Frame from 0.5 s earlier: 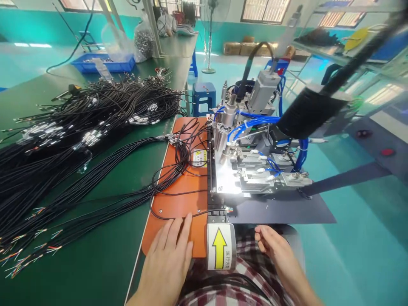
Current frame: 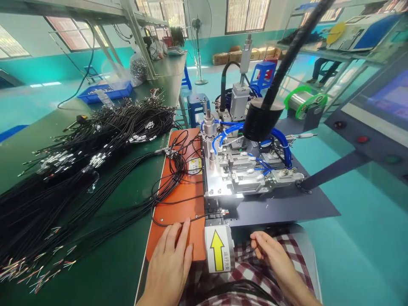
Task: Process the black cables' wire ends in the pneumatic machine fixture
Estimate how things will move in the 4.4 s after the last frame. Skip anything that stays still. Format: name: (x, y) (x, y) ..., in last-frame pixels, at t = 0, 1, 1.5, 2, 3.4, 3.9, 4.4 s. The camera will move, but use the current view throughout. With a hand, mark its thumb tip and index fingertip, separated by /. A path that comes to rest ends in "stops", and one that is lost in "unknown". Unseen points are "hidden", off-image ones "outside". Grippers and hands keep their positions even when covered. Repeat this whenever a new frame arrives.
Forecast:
black cable with stripped wire ends: hidden hidden (142, 205) (175, 203) (191, 195) (173, 209) (161, 226)
left hand: (187, 244)/(190, 220) (186, 213)/(190, 197) (141, 213)/(145, 220) (182, 227)/(184, 227) (160, 194)/(163, 188) (198, 248)/(200, 245) (214, 246)/(216, 240)
right hand: (255, 232)/(250, 240) (265, 244)/(262, 247) unknown

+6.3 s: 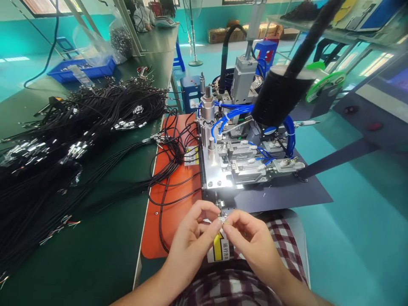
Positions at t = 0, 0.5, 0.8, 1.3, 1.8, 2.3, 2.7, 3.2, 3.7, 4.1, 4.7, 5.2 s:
left hand: (221, 221)/(220, 216) (221, 214)/(218, 225) (221, 217)/(215, 226) (219, 219)/(213, 226) (221, 222)/(214, 229) (222, 224)/(214, 232) (225, 231)/(219, 239) (218, 218)/(216, 229) (219, 220)/(215, 230) (222, 225)/(215, 234) (215, 216)/(212, 229) (218, 219)/(214, 225)
right hand: (222, 225)/(226, 235) (221, 226)/(222, 232) (223, 218)/(225, 225) (224, 217)/(224, 225) (225, 221)/(225, 229) (223, 226)/(227, 233) (222, 225)/(229, 233) (221, 220)/(226, 228) (222, 223)/(225, 229) (221, 226)/(226, 234) (224, 217)/(225, 227) (217, 216)/(223, 227)

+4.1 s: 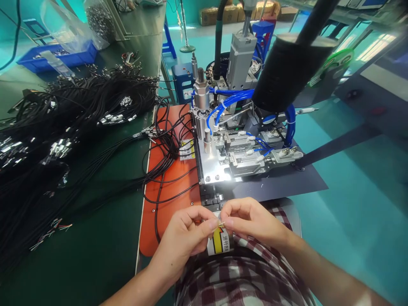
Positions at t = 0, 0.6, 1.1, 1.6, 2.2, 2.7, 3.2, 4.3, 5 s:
left hand: (221, 220)/(215, 229) (214, 211)/(211, 223) (217, 214)/(213, 219) (215, 210)/(212, 220) (219, 215)/(214, 225) (218, 213)/(215, 222) (216, 212)/(214, 221) (219, 213)/(215, 223) (223, 218)/(217, 226)
right hand: (221, 221)/(226, 228) (223, 211)/(224, 221) (216, 210)/(222, 221) (219, 215)/(222, 224) (226, 218)/(226, 226) (226, 215)/(226, 226) (226, 215)/(226, 218) (227, 221)/(227, 227) (229, 217)/(228, 226)

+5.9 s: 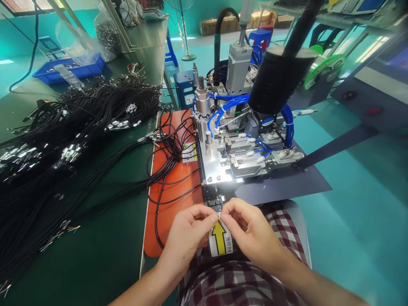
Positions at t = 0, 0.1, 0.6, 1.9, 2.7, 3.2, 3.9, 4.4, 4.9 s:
black cable with stripped wire ends: (156, 212) (156, 213) (155, 213) (152, 202) stops
left hand: (220, 213)/(216, 223) (220, 214)/(216, 223) (218, 212)/(213, 223) (216, 205)/(221, 203) stops
right hand: (223, 214)/(225, 224) (224, 214)/(226, 225) (220, 213)/(219, 217) (228, 196)/(231, 204) (229, 196)/(231, 202) stops

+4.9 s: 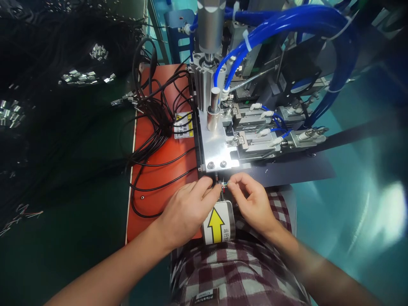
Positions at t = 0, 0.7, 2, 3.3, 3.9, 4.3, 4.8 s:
right hand: (230, 183)/(229, 189) (229, 182)/(230, 188) (230, 182)/(229, 186) (230, 181)/(227, 186) (227, 181)/(228, 187) (224, 190)/(224, 198) (228, 188)/(228, 193)

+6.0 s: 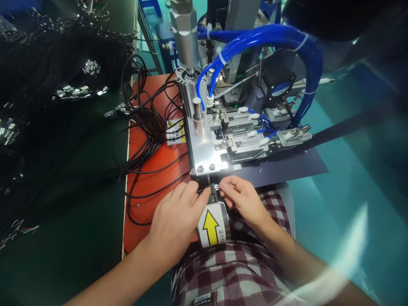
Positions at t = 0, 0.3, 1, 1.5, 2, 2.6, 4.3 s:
black cable with stripped wire ends: (130, 196) (130, 196) (130, 196) (129, 195) (126, 196) (124, 199) (153, 179)
left hand: (194, 203)/(209, 189) (196, 203)/(210, 192) (202, 204)/(213, 190) (198, 201)/(211, 190) (183, 216)/(196, 194) (173, 222)/(174, 198) (93, 192)/(104, 192)

